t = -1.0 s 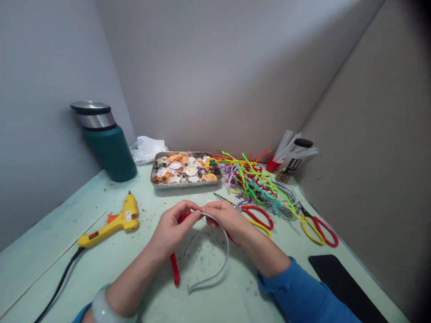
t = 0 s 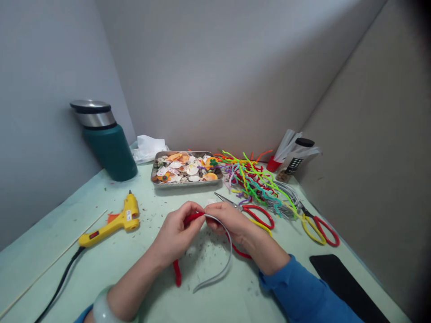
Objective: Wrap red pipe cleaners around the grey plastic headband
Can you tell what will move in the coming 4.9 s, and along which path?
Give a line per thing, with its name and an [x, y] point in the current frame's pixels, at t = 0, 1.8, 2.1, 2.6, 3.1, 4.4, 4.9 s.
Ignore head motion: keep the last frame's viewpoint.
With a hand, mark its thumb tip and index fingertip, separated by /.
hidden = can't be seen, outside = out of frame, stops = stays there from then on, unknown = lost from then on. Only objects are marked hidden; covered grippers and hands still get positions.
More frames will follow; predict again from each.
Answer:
grey plastic headband: [206, 214] [190, 199] [197, 203] [198, 203] [197, 201] [200, 204] [208, 218]
red pipe cleaner: [236, 250] [196, 210] [195, 217] [194, 208] [209, 254] [199, 213] [203, 212]
left hand: [204, 217]/[205, 216] [186, 202]/[185, 209] [189, 199]/[185, 213] [194, 202]/[192, 209] [191, 203]/[192, 205] [195, 201]/[191, 210] [204, 213]/[201, 221]
right hand: [202, 213]/[209, 221] [206, 208]/[197, 206] [194, 227]/[192, 215] [196, 213]/[193, 220] [204, 204]/[201, 205] [204, 220]/[205, 223] [209, 204]/[206, 212]

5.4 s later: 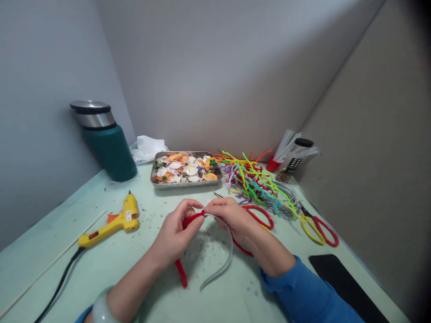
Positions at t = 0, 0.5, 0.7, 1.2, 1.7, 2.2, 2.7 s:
grey plastic headband: [208, 214] [208, 215] [204, 210] [201, 211] [201, 212] [200, 213] [200, 204]
red pipe cleaner: [203, 214] [235, 247] [205, 211] [201, 215] [203, 218] [213, 232] [214, 222]
left hand: [205, 216]/[203, 211] [206, 217]/[206, 216] [202, 210]/[201, 210] [201, 209]/[200, 217] [199, 211]/[201, 217] [201, 209]/[194, 223] [193, 202]/[192, 216]
right hand: [205, 211]/[208, 217] [204, 213]/[207, 220] [205, 200]/[209, 215] [202, 209]/[205, 217] [203, 210]/[206, 218] [202, 211]/[204, 218] [214, 191]/[209, 201]

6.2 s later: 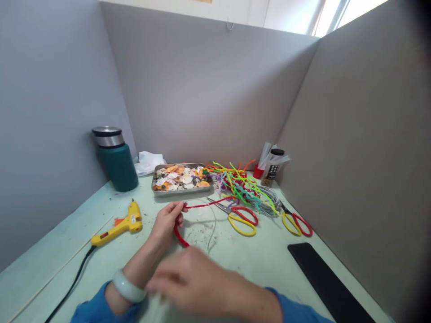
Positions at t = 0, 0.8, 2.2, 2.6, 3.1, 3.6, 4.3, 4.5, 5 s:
grey plastic headband: [191, 203] [196, 203] [206, 219] [202, 211] [210, 193] [209, 197] [204, 205] stops
red pipe cleaner: [205, 205] [191, 209] [203, 212] [202, 200] [216, 189] [220, 191] [215, 198] stops
left hand: [187, 203]/[186, 209] [191, 203]/[193, 204] [203, 214]/[201, 225] [195, 208]/[198, 209] [190, 205]/[195, 207] [190, 206]/[193, 211] [191, 206]/[194, 213] [195, 208]/[196, 215] [197, 210]/[200, 214]

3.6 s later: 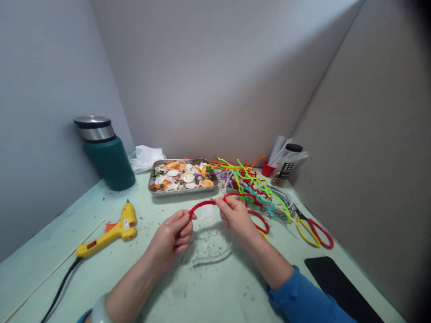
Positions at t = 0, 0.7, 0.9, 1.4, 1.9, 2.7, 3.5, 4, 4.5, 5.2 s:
grey plastic headband: [213, 203] [208, 213] [205, 217] [209, 218] [209, 228] [214, 217] [219, 209] [208, 229] stops
red pipe cleaner: [228, 196] [221, 204] [220, 204] [220, 203] [218, 210] [223, 209] [230, 203] [219, 214] stops
left hand: [191, 213]/[194, 219] [192, 213]/[196, 222] [197, 216]/[198, 224] [199, 221]/[203, 224] [203, 224]/[200, 233] [194, 216]/[203, 217] [199, 231]/[210, 219] [206, 229]/[207, 231] [205, 229]/[209, 236] [205, 229]/[209, 233]
right hand: [216, 198]/[224, 209] [208, 205]/[212, 215] [205, 210]/[211, 221] [207, 207]/[208, 215] [204, 216]/[206, 219] [210, 209]/[215, 217] [222, 202]/[226, 209] [203, 215]/[207, 222] [204, 215]/[208, 223] [199, 221]/[205, 233]

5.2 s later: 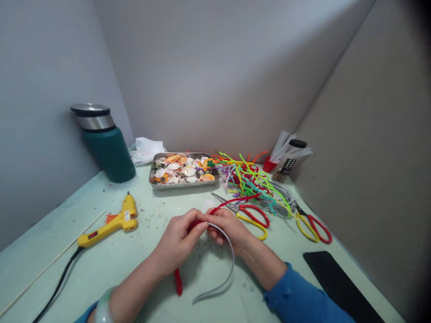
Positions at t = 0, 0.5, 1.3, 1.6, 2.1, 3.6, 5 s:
grey plastic headband: [210, 224] [200, 202] [202, 208] [201, 208] [195, 207] [197, 208] [206, 218]
red pipe cleaner: [221, 205] [210, 203] [200, 234] [202, 238] [202, 227] [214, 208] [222, 213]
left hand: [207, 222]/[211, 226] [194, 204]/[190, 211] [199, 207]/[193, 215] [198, 206]/[195, 215] unknown
right hand: [201, 214]/[207, 226] [210, 201]/[206, 219] [195, 234]/[199, 243] [195, 231]/[194, 239] [209, 214]/[202, 214] [206, 215]/[200, 204] [210, 213]/[209, 219]

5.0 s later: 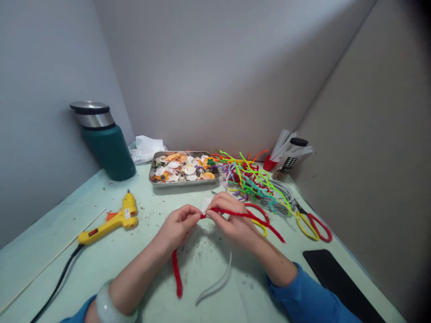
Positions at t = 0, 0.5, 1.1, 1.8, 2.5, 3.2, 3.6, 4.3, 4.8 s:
grey plastic headband: [207, 216] [212, 223] [203, 206] [202, 211] [202, 212] [203, 205] [200, 201] stops
red pipe cleaner: [222, 211] [222, 206] [211, 184] [212, 191] [214, 194] [220, 196] [222, 204] stops
left hand: [207, 213]/[201, 217] [208, 217]/[204, 223] [195, 206]/[198, 204] [195, 212]/[197, 214] [197, 212]/[198, 215] [201, 209]/[198, 214] [200, 208]/[196, 217] stops
right hand: [210, 210]/[209, 217] [208, 214]/[210, 218] [209, 203]/[207, 214] [206, 208]/[205, 218] [206, 210]/[205, 220] [203, 206]/[205, 216] [200, 213]/[200, 219] [203, 210]/[205, 218] [204, 209]/[206, 217]

